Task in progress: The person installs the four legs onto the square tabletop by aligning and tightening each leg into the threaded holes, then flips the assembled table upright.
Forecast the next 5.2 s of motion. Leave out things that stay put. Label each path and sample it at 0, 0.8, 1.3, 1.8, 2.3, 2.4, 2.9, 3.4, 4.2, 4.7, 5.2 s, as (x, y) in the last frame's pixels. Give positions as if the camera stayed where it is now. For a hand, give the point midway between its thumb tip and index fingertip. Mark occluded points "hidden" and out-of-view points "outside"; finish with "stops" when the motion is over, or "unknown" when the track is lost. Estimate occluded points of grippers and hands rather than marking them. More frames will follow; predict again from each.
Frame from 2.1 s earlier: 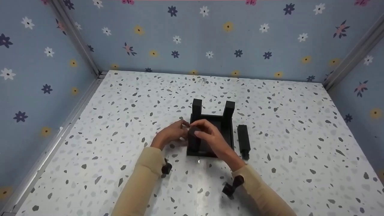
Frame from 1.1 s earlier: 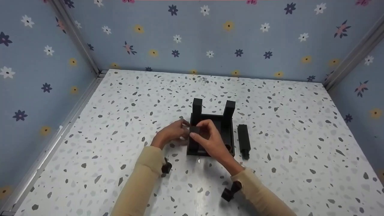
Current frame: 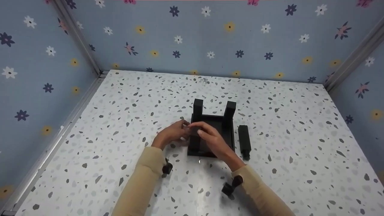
right hand: (189, 126) (189, 129) (189, 130) (189, 130) (193, 128) (197, 127) (218, 119) (234, 119) (243, 125) (240, 127) (244, 127)

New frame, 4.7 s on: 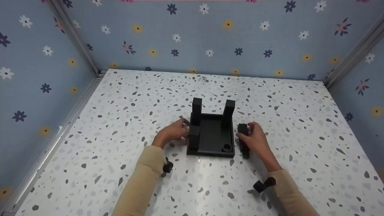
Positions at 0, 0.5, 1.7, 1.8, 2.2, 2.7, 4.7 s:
black square table leg: (244, 140) (246, 139) (244, 134) (243, 132) (236, 132) (231, 135) (230, 140)
right hand: (239, 126) (243, 125) (245, 118) (243, 117) (237, 120) (232, 125) (230, 128)

